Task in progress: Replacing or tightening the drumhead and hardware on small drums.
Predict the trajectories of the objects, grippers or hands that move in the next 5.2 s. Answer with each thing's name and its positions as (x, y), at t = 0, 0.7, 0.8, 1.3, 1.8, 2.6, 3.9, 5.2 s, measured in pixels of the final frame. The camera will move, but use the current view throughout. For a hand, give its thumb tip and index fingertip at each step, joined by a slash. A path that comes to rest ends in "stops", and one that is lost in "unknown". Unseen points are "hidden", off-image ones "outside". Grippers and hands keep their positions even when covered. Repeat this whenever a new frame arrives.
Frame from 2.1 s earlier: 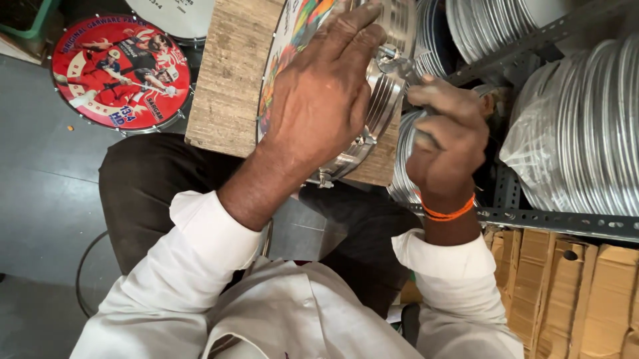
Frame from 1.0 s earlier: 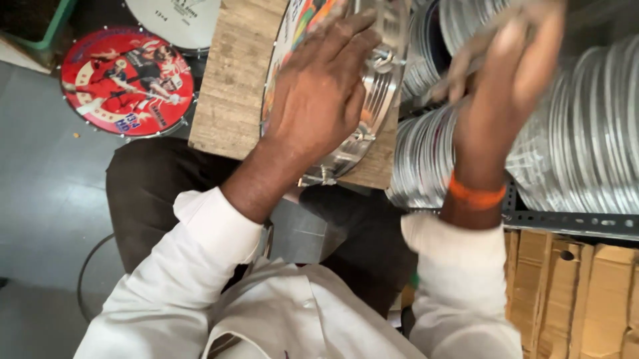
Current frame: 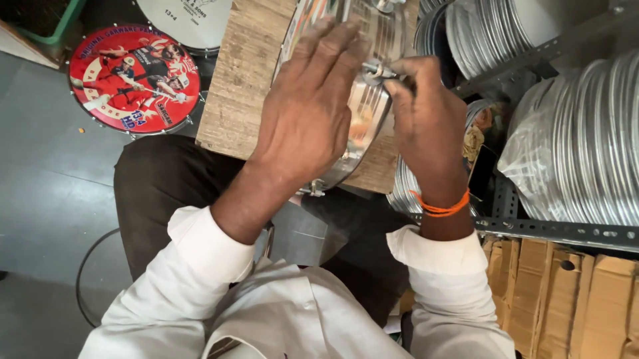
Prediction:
small steel wrench: (399, 76) (420, 87) (413, 91) (414, 36) (445, 29) (438, 75) (364, 133) (440, 98)
left hand: (331, 96)/(355, 32) (332, 90)/(356, 37) (336, 89)/(355, 38) (330, 79)/(354, 27) (337, 80)/(366, 34) (351, 89)/(378, 45) (315, 123)/(302, 88) (362, 83)/(384, 53)
right hand: (394, 81)/(404, 74) (425, 111)/(432, 91) (410, 110)/(413, 101) (451, 13)/(426, 24) (498, 29)/(482, 22) (443, 81)/(436, 72) (356, 133)/(370, 124) (453, 115)/(461, 97)

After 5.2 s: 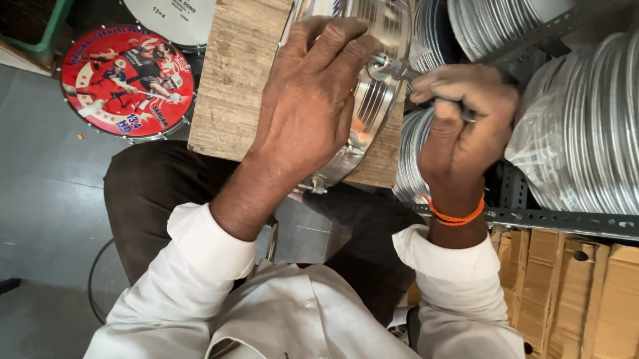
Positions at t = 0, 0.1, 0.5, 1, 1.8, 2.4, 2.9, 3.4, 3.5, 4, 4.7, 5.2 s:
chrome snare drum with colorful head: (341, 80) (341, 81) (336, 83) (331, 78) (335, 82) (336, 85) (336, 85) (336, 85) (337, 82) (340, 84) (317, 88) (313, 88)
small steel wrench: (431, 88) (416, 93) (439, 57) (473, 50) (423, 95) (487, 69) (408, 109) (422, 37) (423, 33) (383, 142) (414, 110) (406, 97)
left hand: (351, 76)/(372, 42) (349, 80)/(374, 39) (340, 82)/(374, 43) (337, 73)/(363, 39) (343, 80)/(373, 39) (348, 78)/(372, 41) (351, 83)/(380, 40) (349, 86)/(383, 49) (346, 85)/(378, 46) (330, 142)/(311, 107) (313, 92)/(337, 40) (318, 93)/(339, 40)
right hand: (446, 105)/(454, 86) (426, 104)/(429, 89) (463, 37)/(456, 26) (509, 54)/(489, 40) (443, 109)/(431, 92) (507, 95)/(514, 52) (400, 120)/(408, 124) outside/(450, 31) outside/(449, 18) (381, 152)/(386, 127) (436, 87)/(427, 61) (424, 126)/(421, 97)

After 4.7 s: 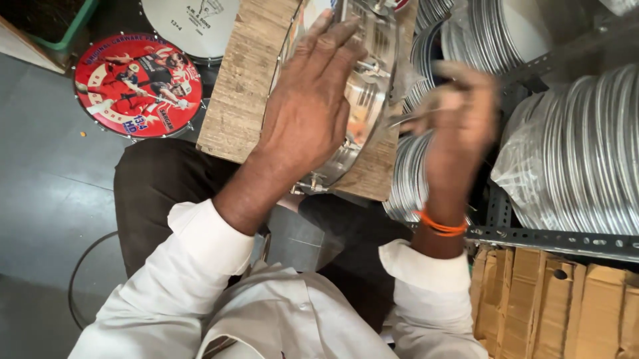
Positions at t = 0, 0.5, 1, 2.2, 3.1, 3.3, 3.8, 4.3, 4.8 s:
chrome snare drum with colorful head: (334, 88) (332, 87) (335, 89) (335, 85) (333, 89) (336, 87) (350, 84) (340, 79) (336, 87)
small steel wrench: (424, 114) (422, 98) (431, 67) (413, 43) (430, 84) (420, 46) (391, 137) (376, 111) (438, 107)
left hand: (331, 92)/(358, 44) (336, 92)/(360, 44) (353, 95)/(379, 59) (344, 90)/(374, 53) (341, 90)/(370, 51) (339, 92)/(370, 50) (342, 91)/(329, 31) (323, 105)/(313, 76) (331, 92)/(359, 49)
right hand: (447, 93)/(439, 69) (438, 124)/(435, 100) (483, 15)/(466, 17) outside (440, 84)/(431, 75) outside (394, 134)/(394, 117) (367, 117)/(377, 104) (452, 77)/(458, 61)

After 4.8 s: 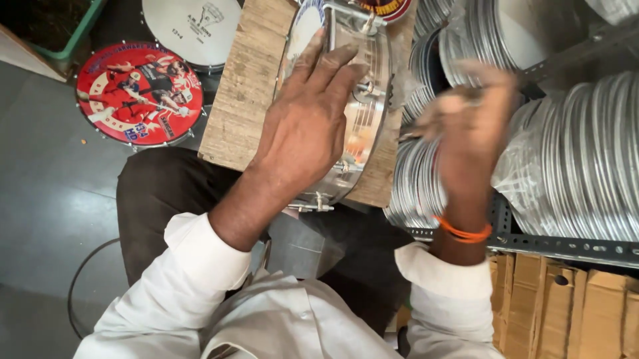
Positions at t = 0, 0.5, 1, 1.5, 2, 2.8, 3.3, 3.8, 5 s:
small steel wrench: (434, 120) (415, 120) (416, 90) (464, 79) (381, 137) (443, 55) (384, 126) (422, 64) (388, 107)
left hand: (330, 104)/(357, 63) (330, 99)/(358, 77) (346, 100)/(366, 72) (331, 99)/(365, 60) (336, 100)/(364, 63) (336, 100)/(366, 68) (351, 98)/(375, 69) (358, 103)/(387, 77) (332, 113)/(332, 56)
right hand: (448, 91)/(454, 75) (421, 138)/(436, 123) (441, 80)/(424, 76) (504, 74)/(485, 56) (357, 150)/(371, 145) (501, 31)/(479, 15) (382, 139)/(389, 139) (452, 11)/(435, 27) (394, 115)/(398, 104)

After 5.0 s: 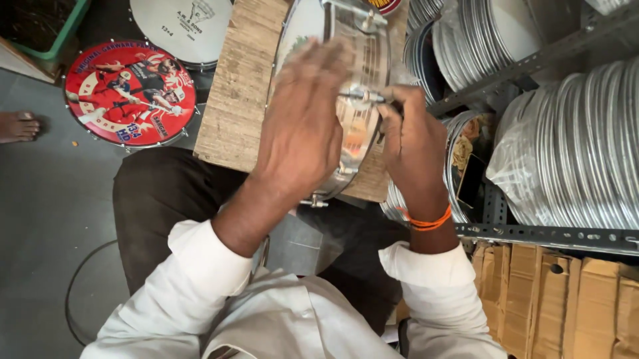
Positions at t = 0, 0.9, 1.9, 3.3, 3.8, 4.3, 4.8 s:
chrome snare drum with colorful head: (332, 98) (327, 95) (336, 95) (333, 99) (334, 84) (333, 101) (344, 100)
small steel wrench: (384, 100) (389, 111) (428, 112) (477, 97) (351, 132) (378, 92) (436, 124)
left hand: (328, 107)/(327, 49) (339, 100)/(360, 67) (331, 93)/(360, 65) (327, 95)/(348, 51) (303, 135)/(293, 92) (327, 117)/(333, 52) (338, 118)/(362, 78)
right hand: (390, 107)/(394, 96) (383, 127)/(382, 125) (436, 122)/(442, 106) (431, 80)/(422, 73) (341, 136)/(351, 119) (368, 97)/(383, 85) (458, 146)/(452, 125)

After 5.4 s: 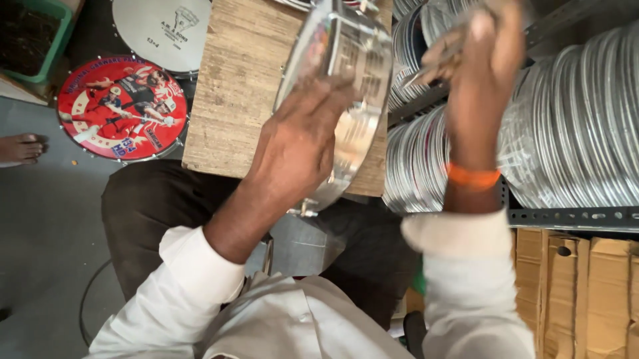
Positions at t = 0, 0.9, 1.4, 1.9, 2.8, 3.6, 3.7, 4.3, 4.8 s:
small steel wrench: (434, 66) (378, 139) (401, 63) (393, 136) (396, 119) (452, 80) (440, 113) (393, 113) (400, 53)
left hand: (321, 123)/(349, 89) (340, 119)/(359, 80) (338, 115)/(363, 85) (341, 118)/(365, 77) (344, 115)/(365, 78) (333, 111)/(356, 74) (332, 111)/(356, 74) (340, 110)/(359, 74) (336, 135)/(325, 84)
right hand: (454, 41)/(446, 34) (368, 142)/(368, 146) (420, 23)/(411, 16) (384, 140)/(384, 139) (405, 129)/(403, 137) (469, 65)/(473, 49) (455, 105)/(461, 96) (396, 119)/(394, 120) (414, 3)/outside

